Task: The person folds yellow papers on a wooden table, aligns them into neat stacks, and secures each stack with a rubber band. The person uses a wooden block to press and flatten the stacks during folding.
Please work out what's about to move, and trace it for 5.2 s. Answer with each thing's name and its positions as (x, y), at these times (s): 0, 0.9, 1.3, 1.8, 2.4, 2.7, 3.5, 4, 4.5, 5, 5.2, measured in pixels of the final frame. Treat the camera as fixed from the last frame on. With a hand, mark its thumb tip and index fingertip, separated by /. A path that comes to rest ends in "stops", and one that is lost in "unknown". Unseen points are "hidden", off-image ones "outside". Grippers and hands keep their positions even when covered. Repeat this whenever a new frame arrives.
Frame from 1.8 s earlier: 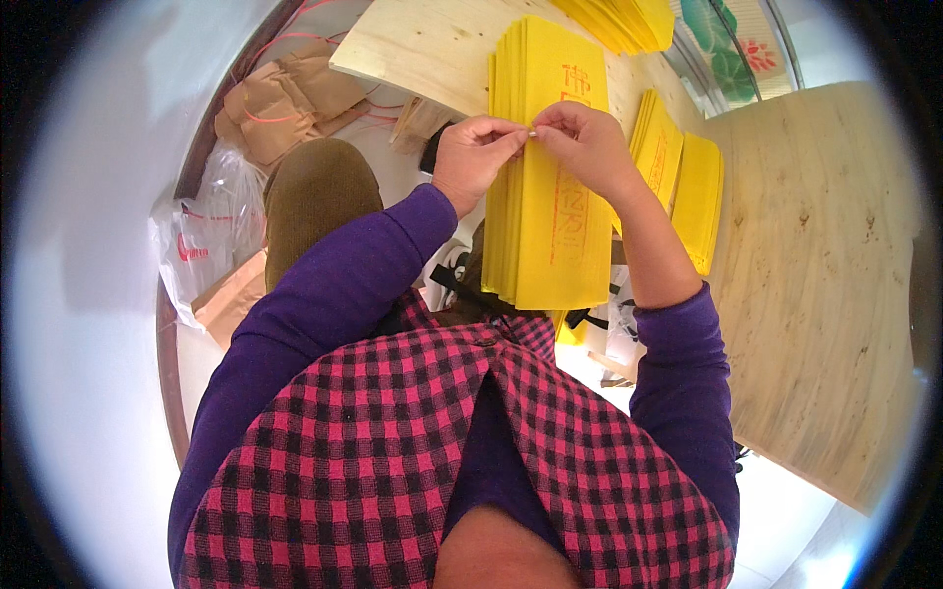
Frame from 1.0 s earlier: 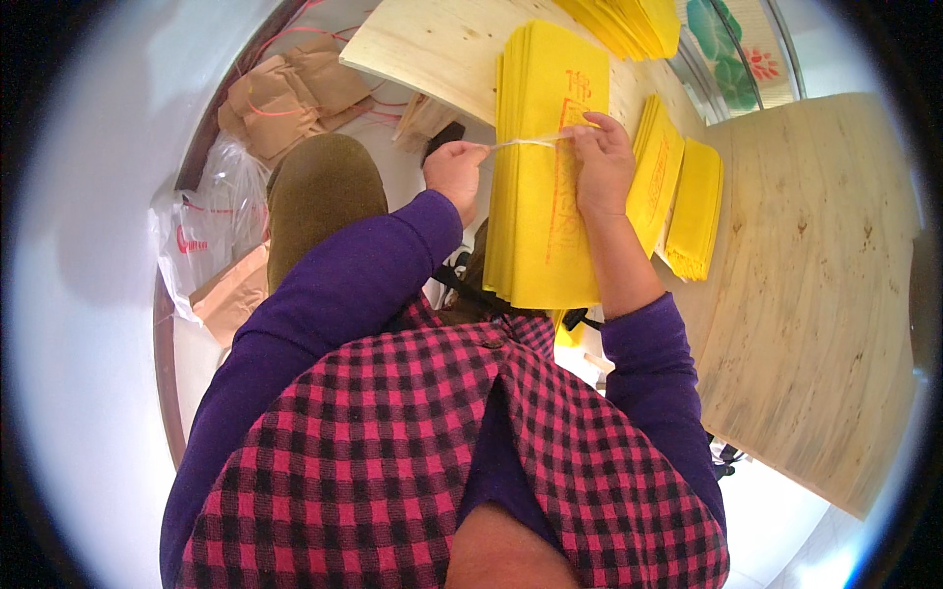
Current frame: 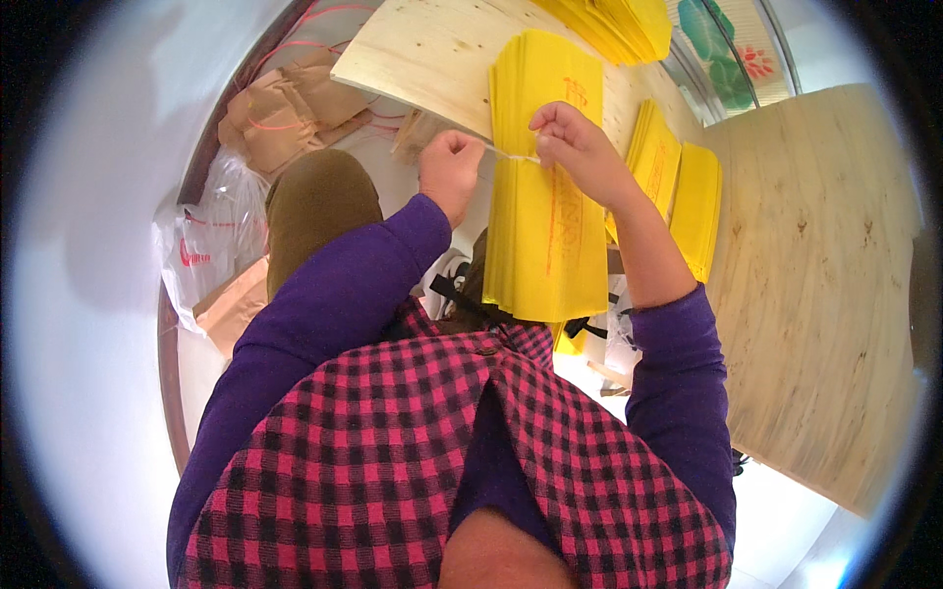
white tying string: (516, 156) (523, 152) (516, 144) (507, 135) (522, 148) (520, 153) (511, 161) (513, 163) (512, 157) stops
left hand: (480, 145)/(481, 151) (517, 155)/(519, 158) (524, 151)/(532, 148) (522, 147)/(525, 146) (509, 141)/(517, 161) (511, 144)/(519, 158) (509, 165)/(510, 158) (507, 161)/(509, 152) (510, 156)/(504, 150) stops
right hand: (539, 141)/(533, 132) (526, 144)/(526, 148) (513, 131)/(515, 120) (501, 121)/(502, 111) (538, 135)/(542, 134) (534, 161)/(534, 156) (523, 158)/(522, 152) (521, 158)/(529, 156) (526, 155)/(530, 153) (527, 149)/(520, 144) (526, 149)/(523, 145)

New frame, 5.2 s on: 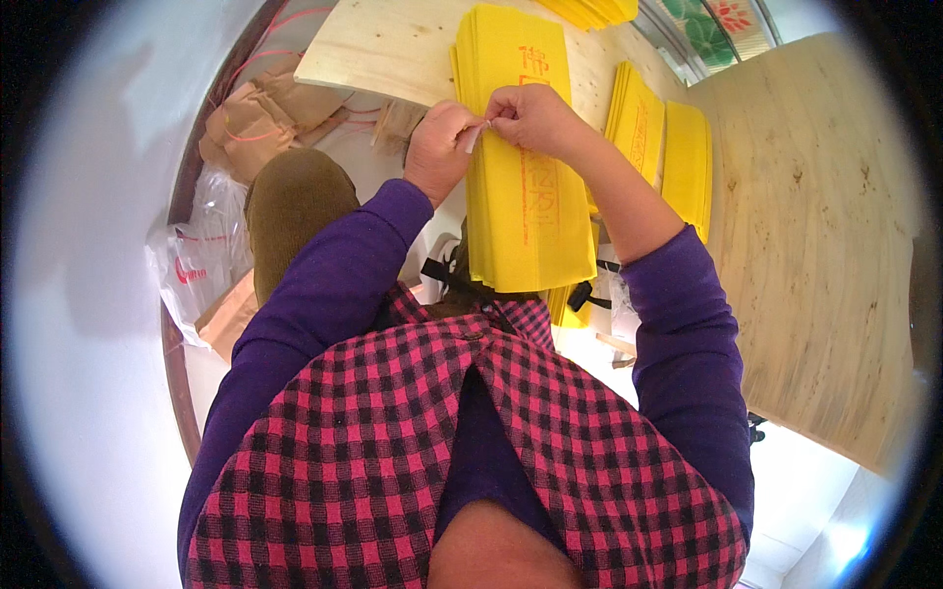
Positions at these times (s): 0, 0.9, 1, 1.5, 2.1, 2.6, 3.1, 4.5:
tied bundle of yellow printed papers: (526, 153) (519, 154) (521, 151) (535, 161) (703, 294) (646, 381) (603, 394) (531, 383)
white tying string: (480, 130) (496, 126) (507, 125) (545, 134) (701, 288) (661, 368) (621, 392) (542, 378)
left hand: (479, 125)/(476, 122) (478, 143)/(471, 131) (483, 144)/(482, 139) (469, 145)/(468, 139) (614, 224)/(613, 163) (669, 408)/(696, 356) (623, 347)/(629, 284) (571, 271)/(562, 226)
right hand: (496, 121)/(493, 118) (536, 119)/(543, 101) (559, 135)/(578, 114) (548, 186)/(556, 163) (628, 319)/(649, 251) (625, 408)/(635, 374) (590, 415)/(588, 399) (521, 401)/(515, 395)

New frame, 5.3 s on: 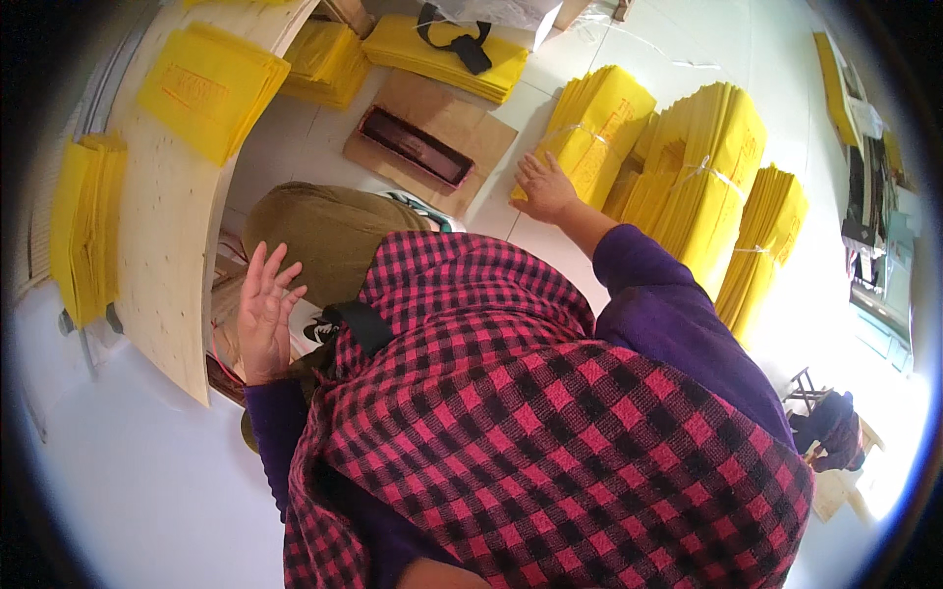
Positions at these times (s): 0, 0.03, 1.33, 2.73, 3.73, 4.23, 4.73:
left hand: (269, 292)/(263, 245) (269, 295)/(263, 247) (263, 333)/(260, 288) (223, 378)/(224, 348) (236, 399)/(228, 377) (259, 443)/(251, 429) (252, 445)/(244, 429)
right hand: (523, 195)/(529, 167) (520, 202)/(524, 175) (527, 209)/(534, 179) (532, 242)/(535, 239) (486, 144)/(487, 123) (316, 10)/outside outside

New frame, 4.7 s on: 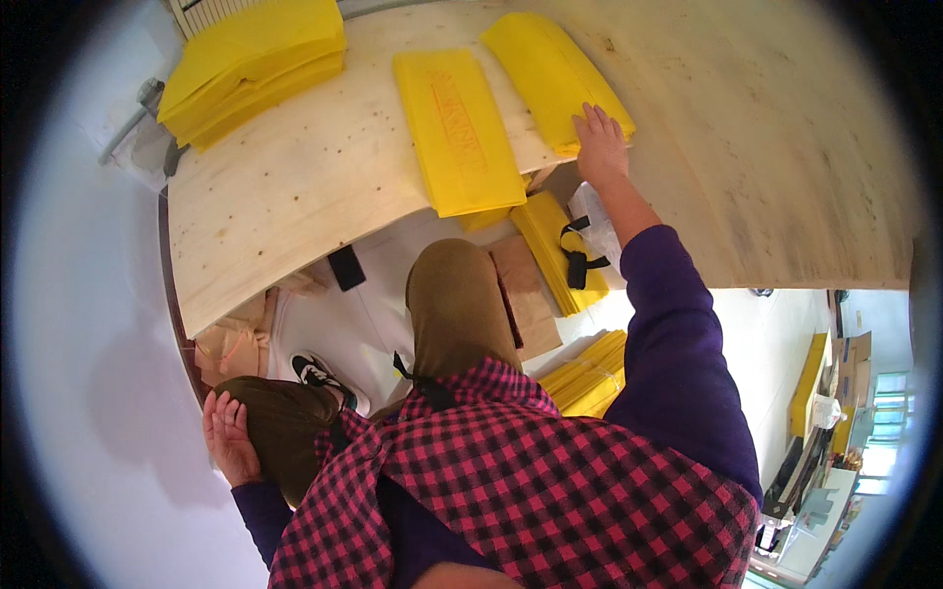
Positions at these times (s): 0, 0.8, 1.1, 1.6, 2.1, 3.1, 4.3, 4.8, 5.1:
right hand: (587, 143)/(579, 116) (573, 141)/(562, 119) (570, 122)/(567, 108) (646, 112)/(639, 110) (592, 143)/(585, 117) (621, 106)/(618, 108) (573, 127)/(578, 105) (610, 93)/(612, 97) (609, 106)/(613, 111)

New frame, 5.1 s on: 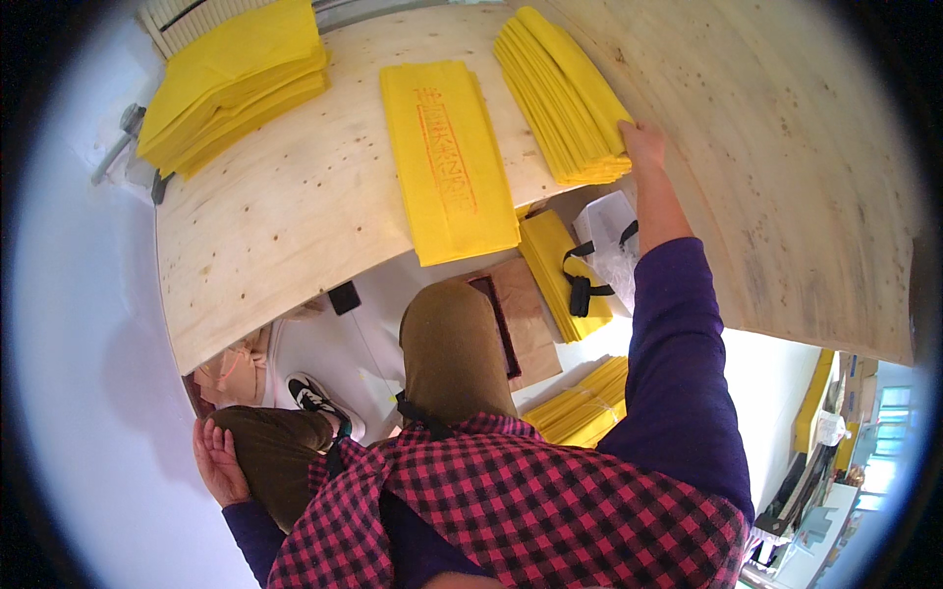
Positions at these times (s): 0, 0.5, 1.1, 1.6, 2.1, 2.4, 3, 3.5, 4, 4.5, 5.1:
stack of plain yellow folded papers: (564, 97) (566, 100) (565, 108) (565, 113) (563, 119) (572, 135) (607, 177) (296, 207) (296, 247) (292, 253) (299, 251)
left hand: (196, 443)/(195, 419) (195, 440)/(194, 418) (434, 170)/(448, 158) (580, 100)/(577, 111) (573, 127)/(571, 136) (584, 148)/(578, 156) (612, 268)/(560, 209) (290, 329)/(266, 271) (284, 308)/(281, 289) (294, 278)/(256, 239) (268, 264)/(247, 238)
right hand: (618, 125)/(622, 129) (607, 126)/(626, 115) (608, 119)/(601, 135) (595, 125)/(582, 140) (603, 141)/(578, 150) (626, 173)/(592, 173) (660, 305)/(637, 247) (379, 324)/(389, 230) (356, 288)/(356, 263) (367, 284)/(360, 261) (371, 260)/(346, 274)

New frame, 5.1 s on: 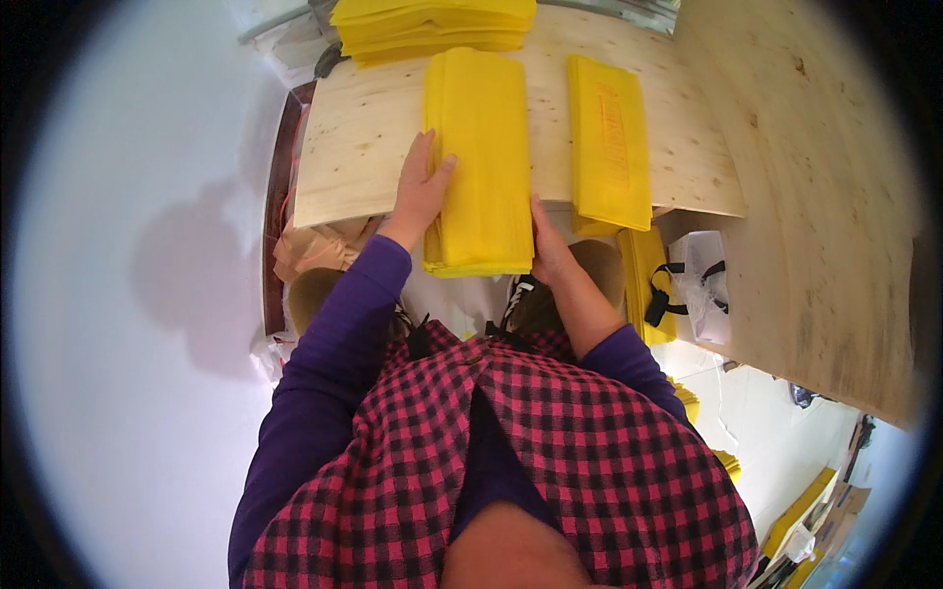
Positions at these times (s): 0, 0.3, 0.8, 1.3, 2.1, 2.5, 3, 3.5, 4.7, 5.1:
stack of plain yellow folded papers: (477, 162) (478, 160) (509, 144) (511, 148) (520, 143) (553, 135) (553, 152) stops
thin stack of yellow papers with red print: (609, 143) (609, 143) (609, 143) (610, 145) (620, 145) (634, 140) stops
left hand: (452, 159)/(433, 131) (448, 144)/(446, 142) (486, 127)/(480, 125) (461, 149)/(435, 142) (495, 139)/(488, 133) (535, 126)/(519, 122) (475, 154)/(450, 141) (272, 266)/(260, 255) (262, 298)/(253, 296) (255, 300)/(246, 298)
right hand: (535, 195)/(501, 199) (525, 193)/(494, 201) (553, 170)/(527, 178) (607, 212)/(589, 213) (635, 205)/(634, 199) (655, 196)/(653, 192) (671, 229)/(661, 230) (609, 330)/(605, 335) (564, 309)/(565, 311) (564, 308)/(564, 309)

